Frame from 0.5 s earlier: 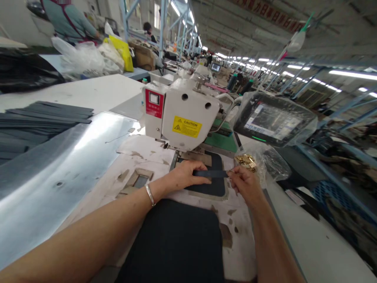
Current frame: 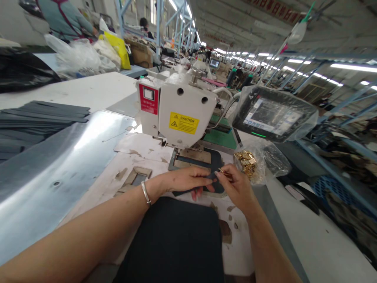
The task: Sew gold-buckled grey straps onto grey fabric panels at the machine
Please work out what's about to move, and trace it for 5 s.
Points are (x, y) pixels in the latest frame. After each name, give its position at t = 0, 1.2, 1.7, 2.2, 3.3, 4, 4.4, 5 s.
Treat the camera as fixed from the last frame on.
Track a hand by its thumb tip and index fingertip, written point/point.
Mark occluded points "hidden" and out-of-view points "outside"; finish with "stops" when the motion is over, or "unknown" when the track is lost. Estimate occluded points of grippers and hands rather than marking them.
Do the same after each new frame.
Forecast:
grey fabric strap: (203, 178) (196, 181) (192, 173) (198, 167) (202, 164) stops
gold metal buckle: hidden (231, 168) (224, 171) (212, 171) (210, 165) (212, 162) (213, 165) (212, 166)
left hand: (217, 183)/(211, 190) (212, 174)/(207, 174) (207, 174)/(204, 174) (205, 173)/(208, 162) (204, 177)/(203, 161) stops

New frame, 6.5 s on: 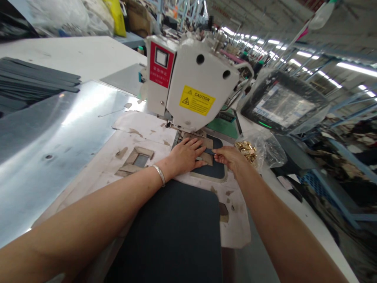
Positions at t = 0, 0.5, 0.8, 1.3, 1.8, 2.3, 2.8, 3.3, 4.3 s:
grey fabric panel: (211, 166) (211, 166) (211, 166) (211, 166) (207, 164) (206, 161) (184, 157) (173, 150) (203, 158)
grey fabric strap: (207, 150) (207, 150) (207, 151) (199, 149) (197, 147) (196, 147) (178, 142) (168, 135) (197, 146)
gold metal buckle: (214, 153) (214, 153) (214, 154) (213, 155) (213, 155) (213, 155) (196, 148) (186, 142) (215, 152)
left hand: (206, 163)/(206, 148) (206, 163)/(206, 147) (206, 163)/(207, 149) (193, 160)/(194, 148) (187, 157)/(182, 145) (183, 155)/(178, 143) (165, 150)/(160, 139) (154, 143)/(150, 133) (172, 155)/(175, 145)
right hand: (212, 151)/(217, 150) (211, 152)/(217, 151) (211, 152)/(215, 153) (211, 152)/(216, 155) (212, 152)/(215, 154) (211, 153)/(213, 154) (195, 148)/(197, 149) (186, 142)/(187, 143) (214, 150)/(217, 153)

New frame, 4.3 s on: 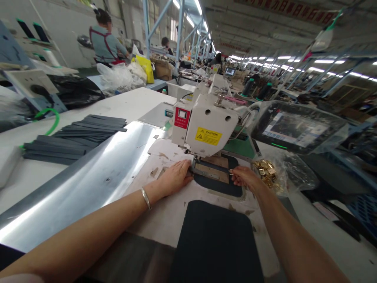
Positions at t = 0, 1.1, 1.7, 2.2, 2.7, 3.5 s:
grey fabric panel: (217, 241) (232, 271) (263, 203) (221, 180) (216, 178) (218, 179)
left hand: (190, 176)/(193, 167) (217, 221)/(212, 219) (219, 227)/(225, 217) (211, 217)/(208, 195) (209, 212)/(208, 193) (210, 208)/(207, 198)
right hand: (230, 171)/(232, 173) outside/(361, 281) (283, 203)/(280, 197) (235, 176)/(234, 173) (238, 185)/(243, 172) (238, 207)/(236, 196)

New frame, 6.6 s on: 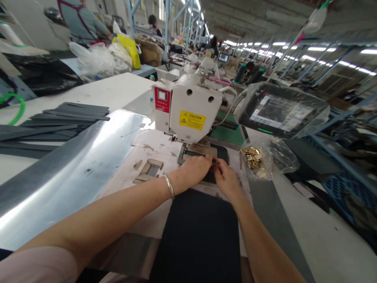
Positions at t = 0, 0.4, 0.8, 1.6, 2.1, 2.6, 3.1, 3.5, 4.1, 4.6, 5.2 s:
grey fabric strap: (197, 164) (194, 168) (192, 164) (208, 159) (207, 159) (207, 158) (208, 157) (207, 159) (208, 158) (201, 156) (203, 156)
left hand: (205, 163)/(207, 161) (212, 161)/(214, 158) (210, 164)/(211, 162) (209, 170)/(207, 154) (207, 171)/(204, 155) (206, 170)/(205, 156) (206, 170)/(205, 155) (206, 169)/(205, 155) (206, 170)/(205, 155) (208, 172)/(210, 160) (191, 166)/(187, 156)
right hand: (216, 167)/(211, 161) (219, 169)/(214, 158) (219, 166)/(214, 165) (216, 157)/(218, 162) (215, 157)/(217, 161) (215, 161)/(219, 164) (217, 157)/(220, 157) (217, 159)/(221, 157) (216, 160)/(220, 160) (216, 159)/(220, 162) (219, 162)/(221, 163)

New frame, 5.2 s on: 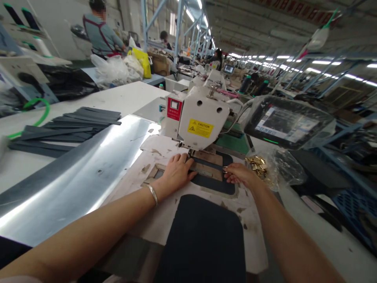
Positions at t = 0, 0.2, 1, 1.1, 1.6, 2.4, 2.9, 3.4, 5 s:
grey fabric panel: (212, 178) (212, 176) (184, 170) (180, 168) (194, 169) (211, 174) (219, 176) hidden hidden
grey fabric panel: (205, 239) (205, 239) (205, 239) (205, 239) (205, 239) (205, 239) (205, 239) (232, 262) (211, 173)
grey fabric strap: (208, 164) (207, 164) (182, 157) (178, 154) (192, 157) (207, 161) (215, 165) hidden hidden
gold metal buckle: (225, 171) (223, 171) (199, 162) (194, 159) (208, 163) (224, 167) (233, 172) hidden hidden
left hand: (196, 173)/(193, 162) (195, 172)/(191, 160) (170, 164)/(167, 153) (168, 162)/(164, 151) (179, 165)/(177, 155) (192, 175)/(192, 168) (205, 223)/(207, 210) (215, 213)/(209, 208) (201, 201)/(201, 191)
right hand: (224, 169)/(226, 171) (223, 169)/(224, 171) (198, 161)/(198, 163) (195, 160)/(195, 161) (208, 161)/(209, 162) (223, 166)/(225, 168) (231, 169)/(234, 172) outside/(346, 266) (229, 172)/(227, 171)

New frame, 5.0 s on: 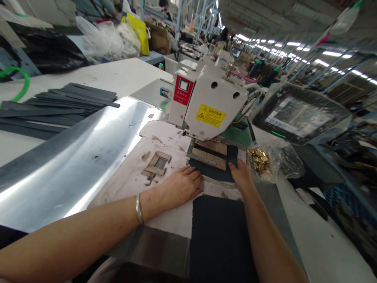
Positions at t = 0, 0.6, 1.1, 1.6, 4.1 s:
left hand: (203, 191)/(203, 181) (201, 187)/(200, 179) (202, 185)/(203, 177) (202, 183)/(202, 179) (102, 106)/(111, 106)
right hand: (230, 163)/(228, 162) (234, 165)/(236, 160) (230, 193)/(230, 178) (235, 178)/(230, 174) (223, 162)/(222, 161)

